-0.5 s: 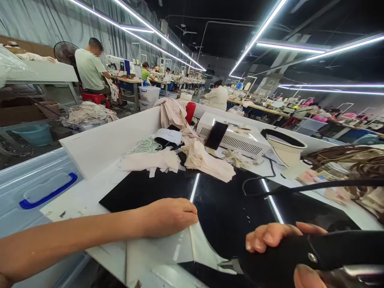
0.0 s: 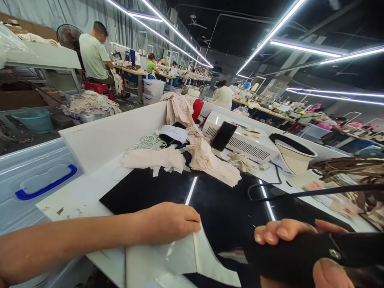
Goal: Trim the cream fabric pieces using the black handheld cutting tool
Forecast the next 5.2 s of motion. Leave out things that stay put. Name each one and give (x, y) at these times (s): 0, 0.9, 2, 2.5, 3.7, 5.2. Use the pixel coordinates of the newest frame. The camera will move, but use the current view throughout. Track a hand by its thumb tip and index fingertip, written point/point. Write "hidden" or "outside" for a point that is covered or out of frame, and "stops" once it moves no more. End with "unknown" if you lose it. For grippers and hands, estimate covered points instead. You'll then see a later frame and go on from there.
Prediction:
black handheld cutting tool: (312, 258) (281, 207) (322, 235) (321, 233) outside (358, 271)
cream fabric piece: (180, 258) (178, 261) (178, 263) (178, 261) (181, 242) (168, 232)
left hand: (191, 226)/(196, 233) (194, 228)/(197, 234) (198, 238)/(202, 248) (196, 243)/(200, 250) (207, 267)/(210, 271) (201, 267)/(212, 273)
right hand: (310, 251)/(316, 224) (257, 196)/(271, 187) (288, 221)/(298, 208) (272, 219)/(283, 208) (330, 274)/(336, 251) (294, 249)/(307, 233)

